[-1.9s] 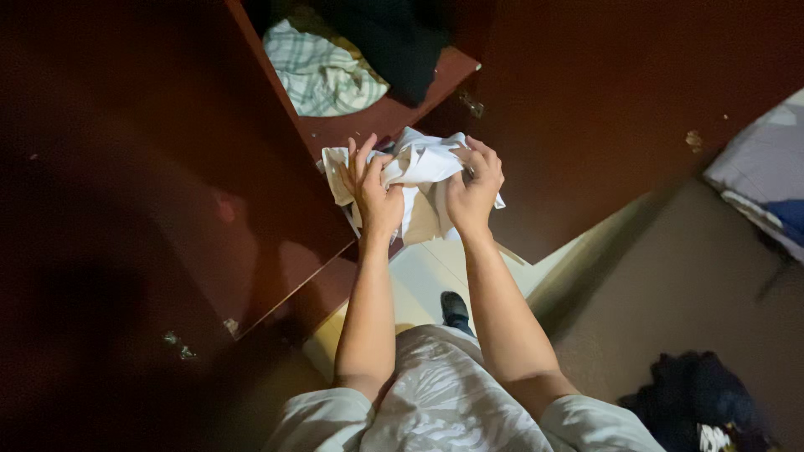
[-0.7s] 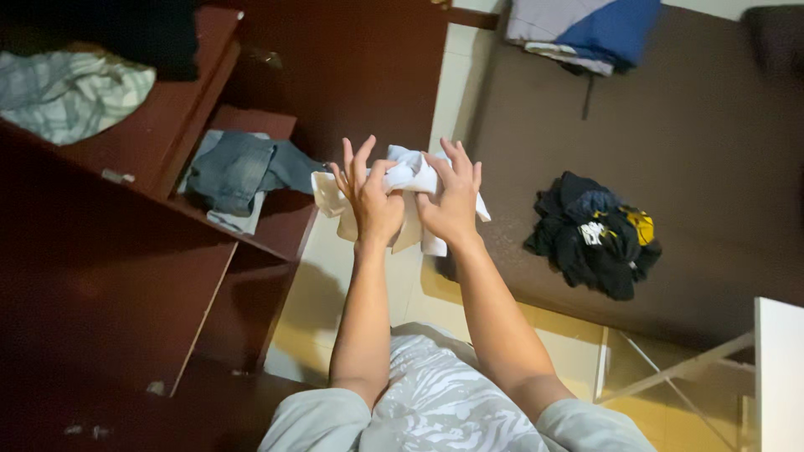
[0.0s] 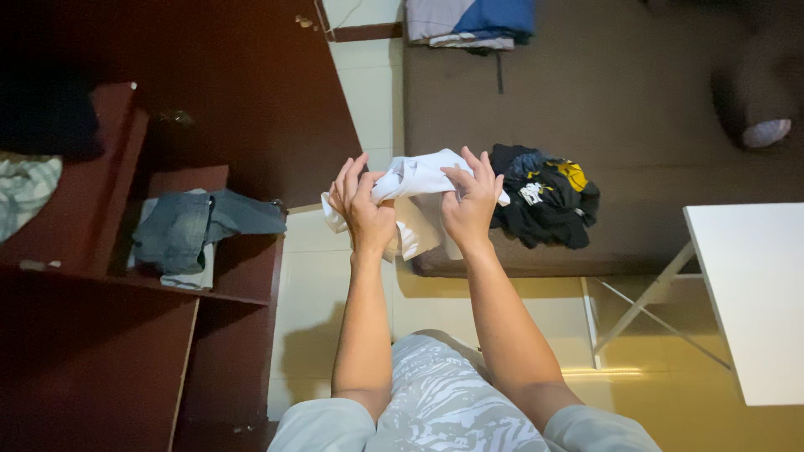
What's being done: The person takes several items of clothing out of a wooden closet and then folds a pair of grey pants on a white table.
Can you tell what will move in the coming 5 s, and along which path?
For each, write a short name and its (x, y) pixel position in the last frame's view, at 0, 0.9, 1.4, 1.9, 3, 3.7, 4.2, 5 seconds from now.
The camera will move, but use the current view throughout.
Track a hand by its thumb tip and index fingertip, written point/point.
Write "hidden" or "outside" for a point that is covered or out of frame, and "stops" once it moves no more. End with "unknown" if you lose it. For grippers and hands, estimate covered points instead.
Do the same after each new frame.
white garment: (417, 188) (477, 190) (444, 206) (459, 212) (469, 220) (481, 243) stops
left hand: (391, 191)/(386, 179) (452, 186)/(454, 173) (422, 196)/(424, 180) (428, 201)/(431, 189) (462, 210)/(464, 199) (483, 206)/(478, 189) (485, 203)/(478, 184) (476, 216)/(470, 195)
right hand: (453, 192)/(442, 173) (510, 189)/(507, 176) (476, 207)/(471, 192) (484, 213)/(481, 203) (492, 221)/(497, 216) (521, 205)/(526, 203) (520, 202)/(529, 182) (506, 215)/(519, 193)

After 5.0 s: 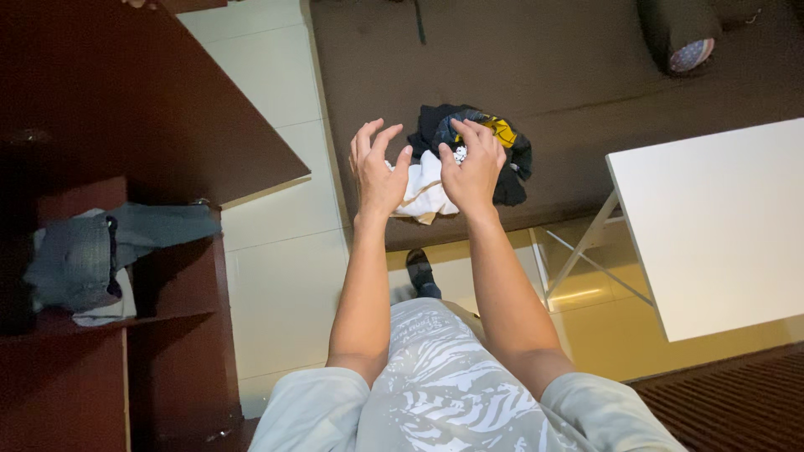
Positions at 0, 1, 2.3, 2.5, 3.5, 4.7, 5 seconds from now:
left hand: (409, 153)/(400, 130) (275, 189)/(249, 164) (30, 158)/outside (20, 157)/outside outside outside outside
right hand: (442, 149)/(454, 123) (304, 179)/(304, 144) (60, 136)/(49, 102) (59, 139)/(47, 107) (7, 144)/outside (9, 152)/outside (9, 166)/outside

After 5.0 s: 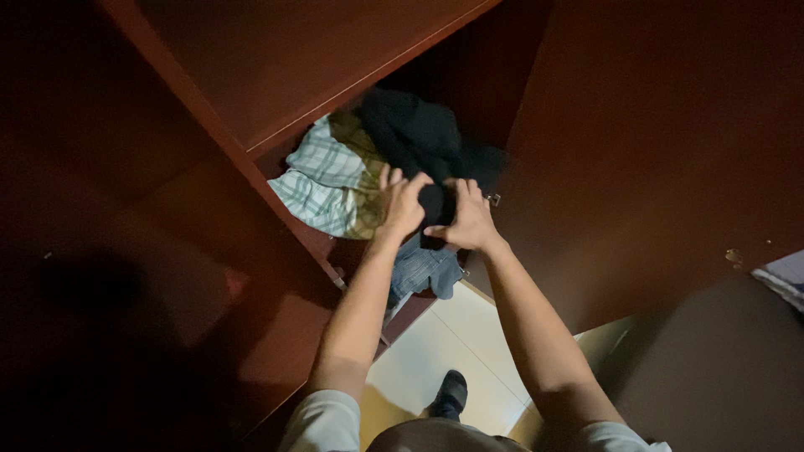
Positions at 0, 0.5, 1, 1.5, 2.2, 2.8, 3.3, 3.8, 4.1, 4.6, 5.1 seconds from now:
plain black garment: (425, 153) (444, 189) (487, 234) (515, 270) (540, 322) outside outside outside outside outside outside
left hand: (411, 196)/(429, 183) (413, 214)/(424, 194) (471, 221)/(488, 204) (483, 240)/(496, 223) (514, 275)/(530, 259) (570, 408)/(588, 401) outside/(579, 447) outside outside outside outside
right hand: (433, 233)/(446, 185) (474, 247)/(479, 225) (515, 255)/(522, 239) (552, 263)/(551, 241) (583, 313)/(585, 282) (596, 443)/(609, 426) outside outside outside outside outside

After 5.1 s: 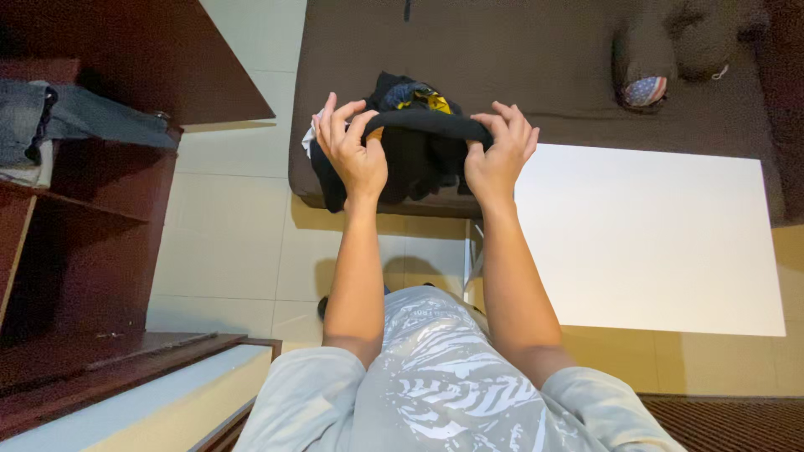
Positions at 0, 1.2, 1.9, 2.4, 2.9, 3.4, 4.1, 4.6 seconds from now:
plain black garment: (421, 153) (420, 180) (421, 173) (411, 151) stops
left hand: (376, 126)/(378, 117) (388, 156)/(384, 149) (389, 154)/(389, 146) (404, 133)/(402, 124) (416, 119)/(412, 102) (423, 119)/(417, 76) (369, 136)/(358, 105) (271, 151)/(254, 120)
right hand: (473, 139)/(473, 122) (461, 169)/(463, 155) (459, 168)/(460, 154) (463, 119)/(476, 107) (456, 117)/(468, 98) (438, 109)/(454, 76) (397, 139)/(409, 106) (310, 147)/(312, 109)

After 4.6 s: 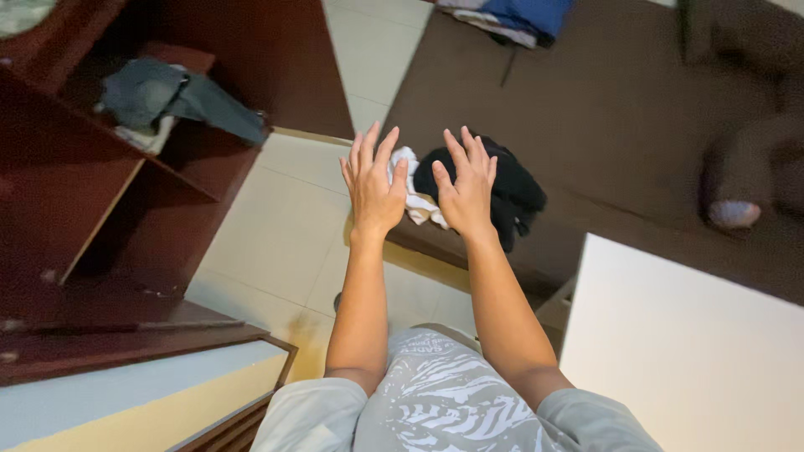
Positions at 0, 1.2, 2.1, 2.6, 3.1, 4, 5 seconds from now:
green and white plaid shirt: (23, 13) (23, 13) (23, 13) (23, 13) (23, 13) (35, 4) outside
left hand: (403, 162)/(396, 131) (155, 116)/(132, 93) (32, 39)/outside outside outside outside outside
right hand: (436, 166)/(447, 133) (183, 110)/(177, 71) (62, 29)/outside outside outside outside outside

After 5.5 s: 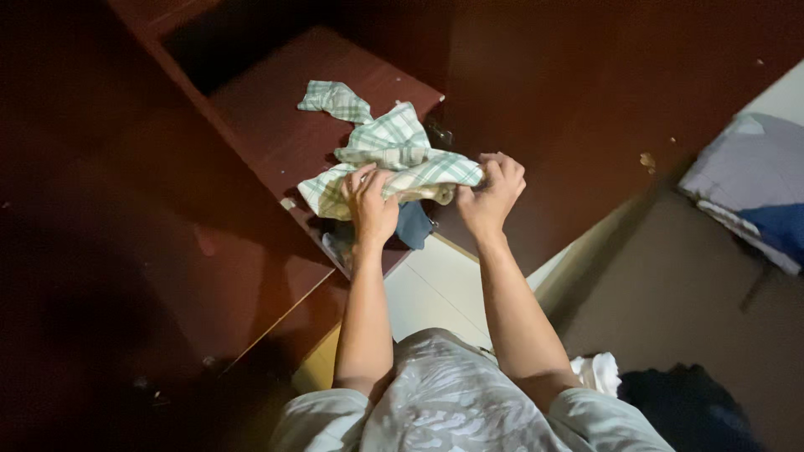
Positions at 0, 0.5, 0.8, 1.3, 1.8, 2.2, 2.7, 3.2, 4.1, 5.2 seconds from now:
green and white plaid shirt: (392, 161) (455, 215) (507, 265) (606, 302) (660, 381) (645, 426) outside outside outside outside
left hand: (397, 193)/(393, 178) (430, 206)/(434, 188) (484, 220)/(493, 207) (581, 265)/(601, 258) (667, 334)/(688, 332) (663, 383)/(685, 388) (642, 423)/(666, 436) (634, 422)/(656, 433) outside outside
right hand: (465, 179)/(477, 165) (511, 204)/(520, 195) (573, 243)/(586, 237) (677, 329)/(697, 324) (735, 426)/(757, 436) outside outside outside outside outside

